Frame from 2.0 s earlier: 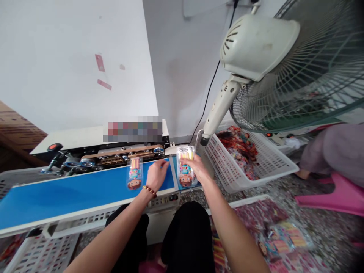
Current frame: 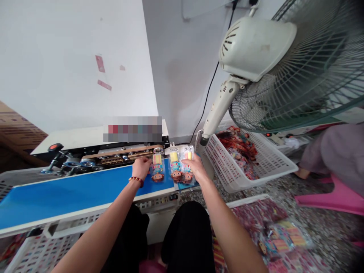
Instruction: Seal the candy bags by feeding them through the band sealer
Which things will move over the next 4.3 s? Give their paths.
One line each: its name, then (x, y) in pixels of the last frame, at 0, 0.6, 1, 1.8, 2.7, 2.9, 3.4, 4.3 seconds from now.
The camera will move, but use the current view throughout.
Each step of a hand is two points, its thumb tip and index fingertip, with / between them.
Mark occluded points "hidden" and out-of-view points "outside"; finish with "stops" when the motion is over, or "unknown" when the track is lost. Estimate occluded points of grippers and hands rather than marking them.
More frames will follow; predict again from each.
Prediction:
blue cartoon candy bag: (158, 166) (106, 179) (106, 179) hidden hidden hidden hidden hidden
blue cartoon candy bag: (175, 165) (172, 164) (146, 169) (68, 186) hidden hidden hidden hidden
blue cartoon candy bag: hidden hidden (175, 165) (166, 166) (70, 182) (70, 182) (70, 182) hidden
blue cartoon candy bag: hidden hidden hidden hidden hidden hidden (162, 164) (82, 182)
left hand: (151, 161)/(151, 164) (165, 160)/(166, 162) (143, 162)/(142, 161) (157, 160)/(156, 162) (174, 156)/(171, 161) (175, 156)/(171, 161) (157, 160)/(155, 163) (155, 160)/(155, 164)

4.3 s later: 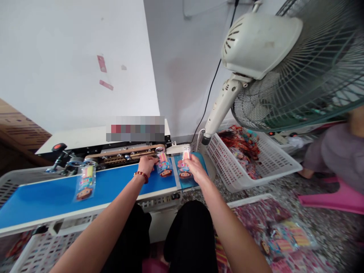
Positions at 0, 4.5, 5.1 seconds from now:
right hand: (181, 160)/(184, 158) (274, 245)/(282, 249) (281, 256)/(286, 257)

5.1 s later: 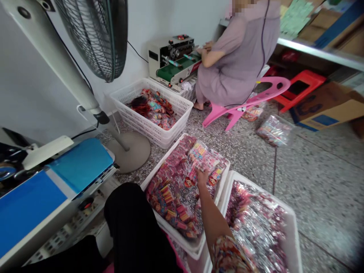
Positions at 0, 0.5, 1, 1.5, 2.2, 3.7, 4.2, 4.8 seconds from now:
stack of pink candy bags: (205, 166) (121, 177) (52, 183) (37, 181) (62, 164) hidden (70, 165) (63, 169)
pink cartoon candy bag: hidden hidden hidden hidden hidden hidden (36, 185) outside
right hand: (195, 167)/(198, 165) (120, 174)/(124, 163) (62, 174)/(62, 155) (48, 176)/(46, 162) (55, 166)/(67, 155) unknown

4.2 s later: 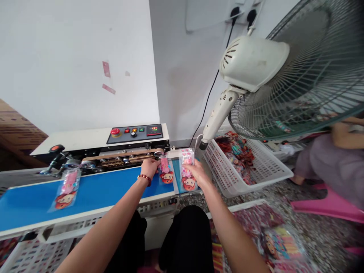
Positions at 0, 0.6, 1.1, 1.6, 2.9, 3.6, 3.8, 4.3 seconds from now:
stack of pink candy bags: (188, 171) (186, 172) (187, 173) (181, 173) (179, 173) (192, 170) stops
pink cartoon candy bag: (166, 169) (115, 179) (115, 179) (115, 179) hidden hidden hidden hidden
pink cartoon candy bag: hidden hidden (177, 170) (147, 175) (17, 193) hidden hidden hidden
left hand: (160, 161)/(159, 166) (172, 161)/(173, 165) (168, 163)/(170, 167) (148, 163)/(146, 162) (171, 164)/(171, 169) (169, 152)/(169, 155) (171, 152)/(171, 155) (174, 152)/(174, 156)
right hand: (183, 165)/(185, 163) (183, 166)/(182, 164) (188, 165)/(187, 164) (180, 165)/(180, 163) (179, 162)/(179, 161) (190, 161)/(191, 159) stops

